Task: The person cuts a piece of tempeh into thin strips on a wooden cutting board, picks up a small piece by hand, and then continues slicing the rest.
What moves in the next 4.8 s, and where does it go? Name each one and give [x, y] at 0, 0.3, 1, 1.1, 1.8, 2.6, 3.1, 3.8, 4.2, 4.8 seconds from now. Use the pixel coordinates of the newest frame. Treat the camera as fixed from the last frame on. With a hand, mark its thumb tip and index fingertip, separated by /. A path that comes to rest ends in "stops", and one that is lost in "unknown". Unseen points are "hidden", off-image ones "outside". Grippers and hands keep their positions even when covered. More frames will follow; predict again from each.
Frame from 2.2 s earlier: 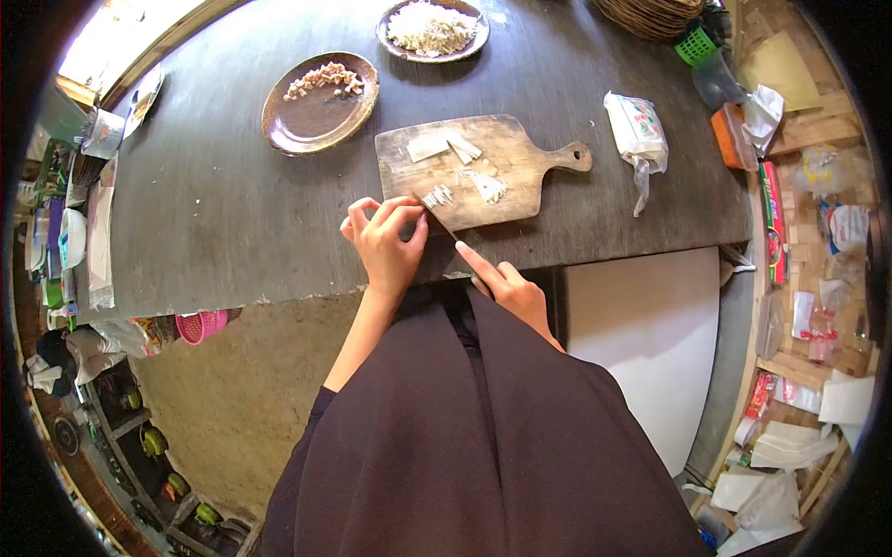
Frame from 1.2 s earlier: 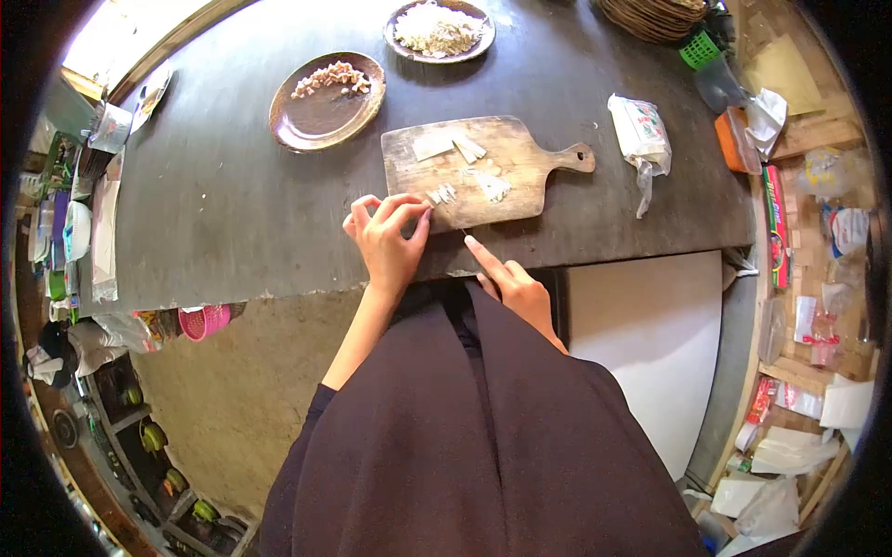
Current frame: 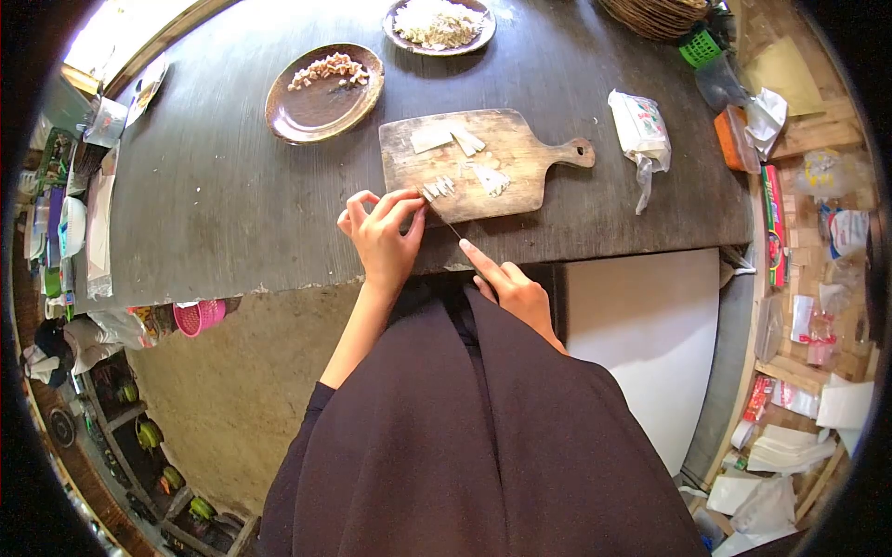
kitchen knife with dark handle: [453, 230] [450, 222] [454, 228] [451, 223] [453, 227] [451, 223] [489, 209] [522, 192] [516, 158] [513, 159]
bunch of thin tempeh strips: [439, 188] [439, 188] [439, 188] [439, 188] [439, 188] [439, 188] [474, 174] hidden hidden hidden
small flat piece of tempeh: hidden hidden hidden hidden hidden hidden hidden [445, 153] [449, 156] [442, 182]
left hand: [420, 210]/[418, 204] [420, 212]/[419, 205] [418, 214]/[419, 204] [418, 214]/[419, 203] [419, 214]/[418, 205] [410, 206]/[411, 196] [413, 182]/[412, 175] [431, 145]/[434, 137] [438, 163]/[438, 163] [422, 188]/[431, 173]
right hand: [473, 282]/[463, 242] [471, 272]/[460, 236] [476, 279]/[466, 239] [472, 274]/[462, 233] [473, 279]/[463, 239] [472, 276]/[466, 234] [494, 266]/[500, 221] [515, 241]/[533, 195] [517, 198]/[532, 164] [461, 180]/[467, 177]

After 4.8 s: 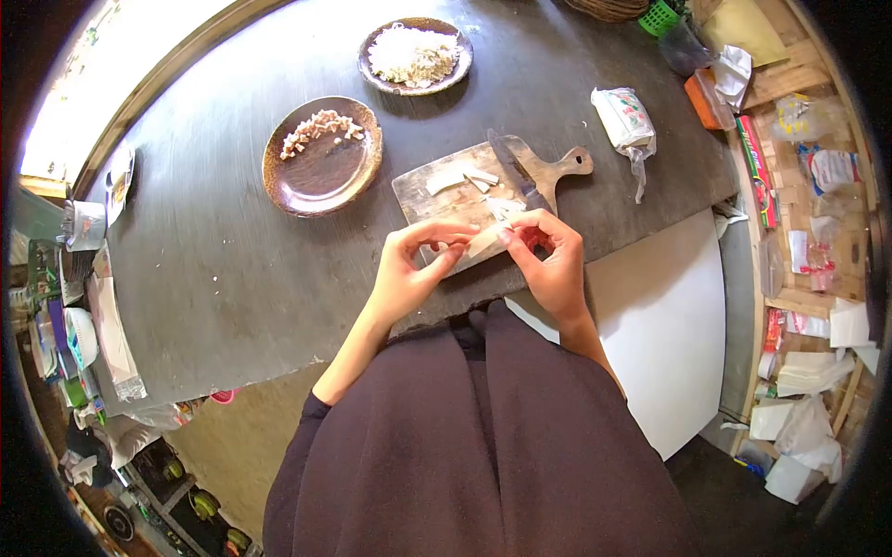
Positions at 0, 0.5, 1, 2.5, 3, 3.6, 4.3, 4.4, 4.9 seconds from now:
small flat piece of tempeh: [484, 240] [474, 253] [451, 266] [462, 270] [455, 269] [443, 268] [422, 271] [419, 271] [408, 275]
left hand: [467, 250]/[471, 233] [453, 267]/[462, 250] [443, 278]/[439, 266] [448, 282]/[445, 272] [440, 282]/[443, 266] [429, 277]/[425, 258] [407, 280]/[403, 269] [406, 282]/[401, 270] [406, 287]/[388, 262]
right hand: [500, 234]/[504, 230] [482, 241]/[483, 241] [456, 264]/[450, 258] [473, 273]/[459, 257] [465, 273]/[451, 256] [454, 273]/[456, 264] [428, 277]/[427, 268] [424, 276]/[423, 267] [419, 278]/[420, 272]

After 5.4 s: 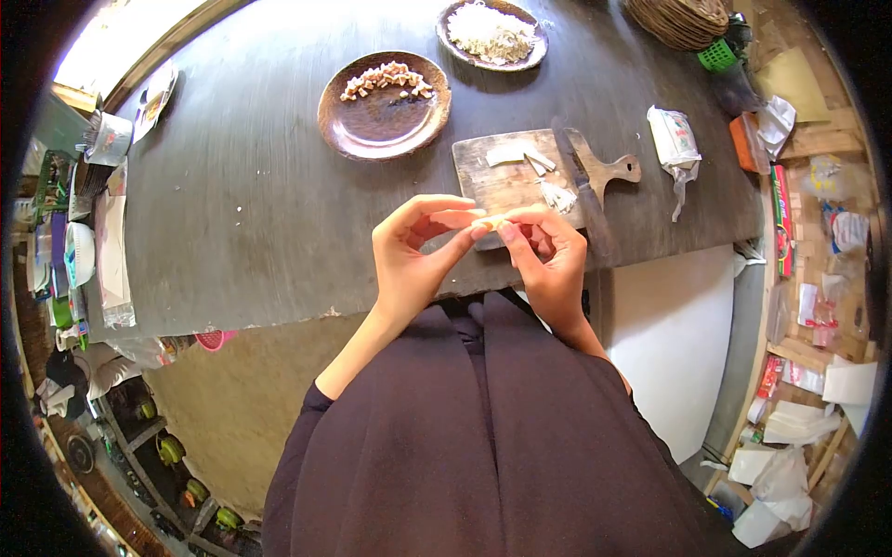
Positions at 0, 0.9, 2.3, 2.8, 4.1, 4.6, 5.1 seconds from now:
kitchen knife with dark handle: [581, 184] [581, 184] [544, 234] [539, 232] [535, 232] [532, 230] [526, 226]
small flat piece of tempeh: [493, 221] [534, 208] [515, 207] [518, 215] stops
left hand: [477, 230]/[465, 205] [528, 215]/[524, 206] [511, 218]/[507, 204] [512, 223]/[514, 210] [508, 226]/[516, 216] stops
right hand: [500, 228]/[499, 223] [574, 223]/[583, 204] [560, 286]/[563, 242] [556, 281]/[556, 239] [553, 281]/[547, 242] [550, 277]/[545, 239] [550, 271]/[538, 236]

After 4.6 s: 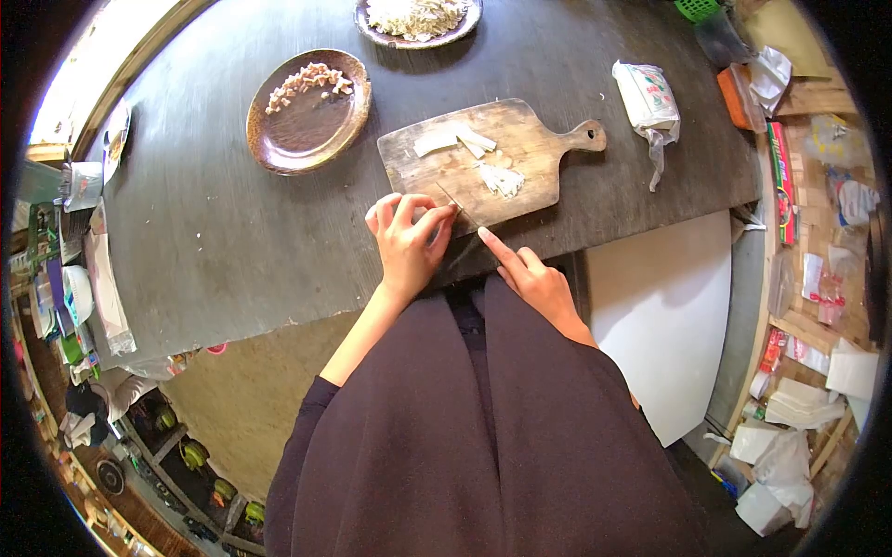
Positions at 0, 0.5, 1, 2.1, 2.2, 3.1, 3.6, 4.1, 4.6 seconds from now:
kitchen knife with dark handle: [472, 221] [467, 217] [468, 220] [483, 233] [483, 232] [480, 230] [480, 232] [477, 228] [494, 230]
right hand: [498, 271]/[484, 232] [499, 264]/[478, 229] [500, 271]/[480, 231] [510, 286]/[494, 244] [511, 286]/[495, 244] [507, 285]/[491, 242] [508, 286]/[493, 243] [504, 282]/[490, 239] [517, 286]/[506, 241]

